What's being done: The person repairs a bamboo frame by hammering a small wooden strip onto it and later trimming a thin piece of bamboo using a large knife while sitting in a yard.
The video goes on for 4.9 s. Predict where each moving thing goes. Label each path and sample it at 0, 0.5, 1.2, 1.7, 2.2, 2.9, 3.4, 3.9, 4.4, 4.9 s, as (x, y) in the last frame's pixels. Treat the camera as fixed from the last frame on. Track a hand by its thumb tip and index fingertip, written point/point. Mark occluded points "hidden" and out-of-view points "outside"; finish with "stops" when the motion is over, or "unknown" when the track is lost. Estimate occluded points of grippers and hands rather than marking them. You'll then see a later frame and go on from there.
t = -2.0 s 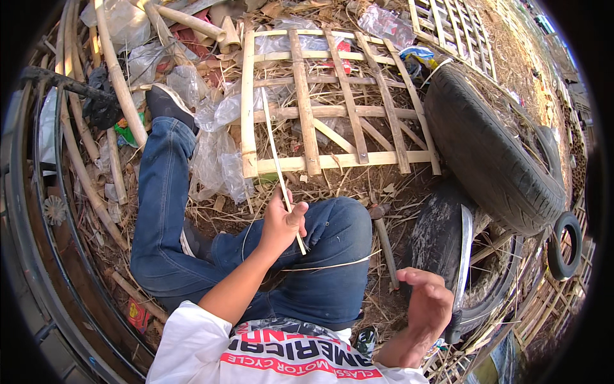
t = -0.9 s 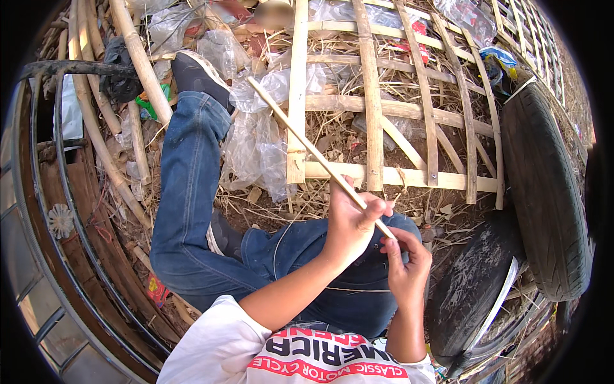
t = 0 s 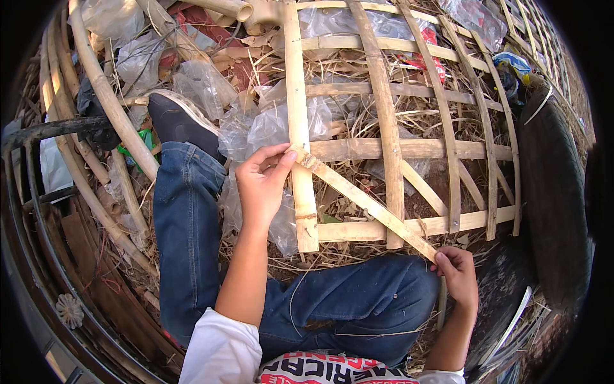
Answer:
flat bamboo strip: (365, 201) (360, 201) (353, 206) (352, 205) (352, 205) (342, 232) (321, 354) (324, 369) outside outside
left hand: (293, 153)/(290, 146) (285, 149)/(283, 144) (278, 145)/(274, 140) (278, 143)/(276, 138) (281, 143)/(278, 138) (244, 174)/(242, 162) (199, 340)/(183, 325) (191, 368)/(176, 355) (203, 382)/(188, 369) (240, 382)/(222, 368)
right hand: (436, 255)/(432, 259) (419, 253)/(423, 256) (402, 247)/(401, 251) (400, 245)/(399, 249) (399, 245)/(397, 246) (413, 257)/(412, 256) (448, 316)/(442, 313) (462, 363)/(479, 354) outside (399, 382)/(420, 364)

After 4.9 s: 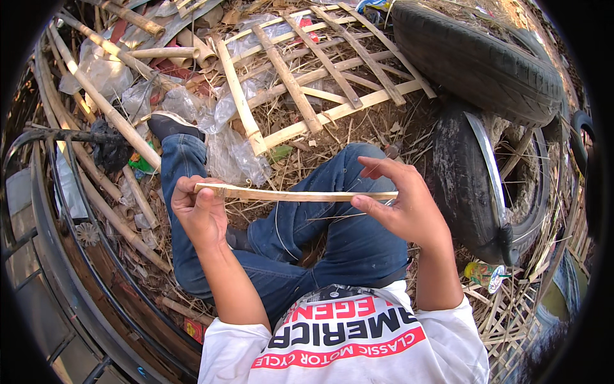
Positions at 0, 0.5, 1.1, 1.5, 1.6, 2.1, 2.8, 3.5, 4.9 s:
flat bamboo strip: (297, 196) (285, 197) (290, 132) (281, 126) (281, 126) (284, 122) (276, 120) (281, 123) (284, 127)
left hand: (207, 191)/(197, 190) (195, 200)/(189, 200) (209, 126)/(208, 127) (223, 109)/(221, 110) (224, 108)/(222, 109) (227, 106)/(227, 108) (234, 109)/(233, 109) (240, 112)/(240, 112) (231, 111)/(232, 112)
right hand: (361, 196)/(364, 167) (373, 154)/(375, 158) (362, 144)/(371, 133) (331, 137)/(335, 140) (330, 138)/(335, 139) (327, 132)/(333, 133) (330, 136)/(335, 135) (330, 133)/(336, 137) (326, 132)/(332, 138)

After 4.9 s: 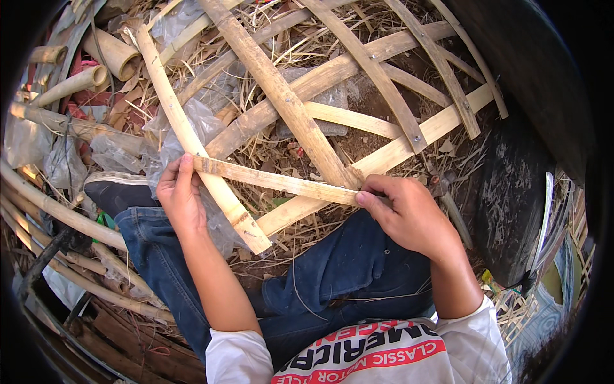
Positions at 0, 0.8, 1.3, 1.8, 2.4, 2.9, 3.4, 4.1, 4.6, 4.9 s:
flat bamboo strip: (286, 183) (278, 186) (295, 371) outside (438, 354) (531, 276) (529, 272) (532, 248) stops
black-handled machete: (546, 228) (546, 228) (546, 228) (546, 228) (546, 228) (546, 228) (538, 277) (519, 246) (522, 242) (523, 241)
left hand: (185, 157)/(187, 155) (141, 209)/(135, 195) outside/(387, 358) outside/(386, 371) (404, 370)/(406, 349) (474, 313)/(457, 314) (496, 289)/(482, 284) (506, 257)/(496, 250) (510, 255)/(501, 248) (510, 254)/(502, 247)
right hand: (363, 196)/(371, 198) (377, 220)/(379, 219) (379, 371)/(370, 380) outside/(365, 369) (456, 296)/(459, 283) (516, 273)/(538, 264) (488, 307)/(494, 301) (470, 302)/(474, 296) (476, 299)/(479, 292) (477, 297)/(481, 293)

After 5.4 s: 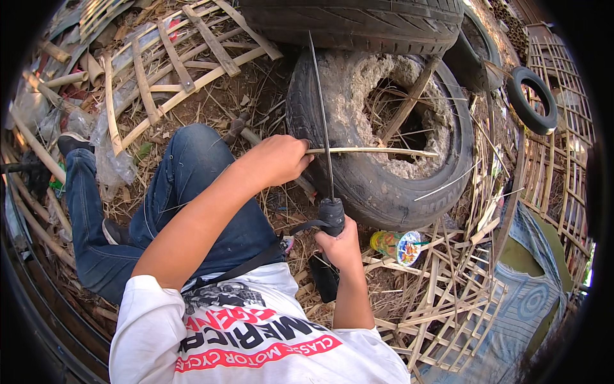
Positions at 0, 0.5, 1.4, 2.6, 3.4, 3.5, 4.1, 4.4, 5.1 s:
flat bamboo strip: (369, 150) (372, 142) (372, 142) (360, 146) (388, 141) (369, 144) (362, 145) (378, 142) (381, 142)
black-handled machete: (326, 139) (336, 136) (342, 134) (336, 136) (352, 129) (331, 135) (338, 137) (364, 116) (382, 114)
left hand: (309, 160)/(296, 153) (324, 153)/(307, 145) (315, 181)/(312, 143) (324, 182)/(304, 148) (334, 180)/(309, 142) (328, 185)/(306, 149) (298, 197)/(299, 120) (236, 212)/(214, 98) (220, 216)/(184, 107)
right hand: (317, 233)/(319, 224) (327, 227)/(330, 212) (330, 218)/(337, 211) (330, 224)/(337, 219) (333, 230)/(341, 219) (328, 224)/(335, 217) (332, 224)/(339, 218) (341, 229)/(348, 222) (345, 238)/(351, 232)

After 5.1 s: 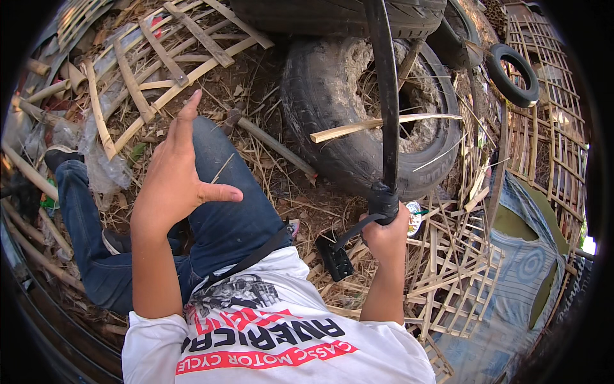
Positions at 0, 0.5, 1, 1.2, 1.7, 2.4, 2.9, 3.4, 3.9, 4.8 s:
flat bamboo strip: (384, 121) (368, 132) (372, 131) (369, 128) (369, 129) (365, 123) (367, 124) (367, 123) (369, 122) (370, 117)
black-handled machete: (389, 96) (343, 124) (345, 117) (343, 112) (341, 115) (340, 114) (338, 111) (342, 107) (340, 114) (344, 120)
left hand: (245, 201)/(199, 92) (225, 194)/(187, 117) (316, 160)/(314, 135) (312, 156)/(311, 133) (310, 152)/(306, 139) (305, 144)/(304, 140) (298, 143)/(301, 138) (305, 145)/(307, 140) stops
right hand: (359, 212)/(362, 206) (342, 203)/(346, 199) (342, 204)/(346, 203) (342, 204)/(346, 201) (339, 199)/(344, 197) (342, 202)/(348, 197) (337, 193)/(341, 190) (344, 196)/(346, 191) (344, 192)/(358, 189) (344, 200)/(363, 194)

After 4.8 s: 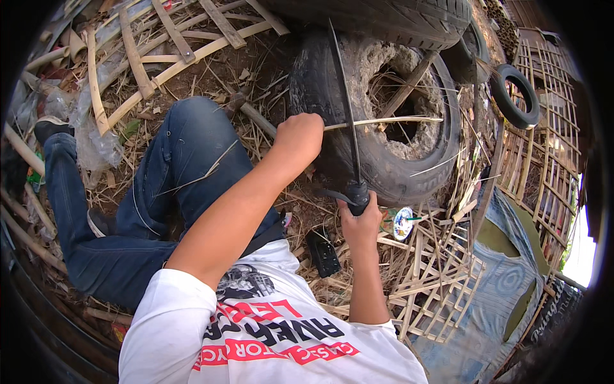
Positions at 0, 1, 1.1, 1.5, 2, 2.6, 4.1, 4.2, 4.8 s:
flat bamboo strip: (376, 121) (389, 104) (397, 105) (369, 114) (371, 111) (368, 112) (363, 113) (377, 108) (364, 117)
black-handled machete: (349, 120) (365, 110) (372, 106) (347, 116) (346, 115) (347, 116) (356, 118) (383, 105) (356, 122)
left hand: (308, 141)/(309, 134) (314, 131)/(315, 123) (314, 130)/(315, 122) (307, 134)/(308, 127) (308, 136)/(305, 129) (302, 132)/(305, 127) (114, 218)/(93, 177) (106, 223)/(86, 185) (111, 220)/(89, 185)
right hand: (341, 201)/(360, 196) (348, 200)/(370, 195) (347, 201)/(369, 196) (339, 194)/(358, 192) (338, 193)/(356, 192) (340, 190)/(359, 189) (350, 193)/(366, 194) (358, 211)/(374, 208) (348, 198)/(366, 202)

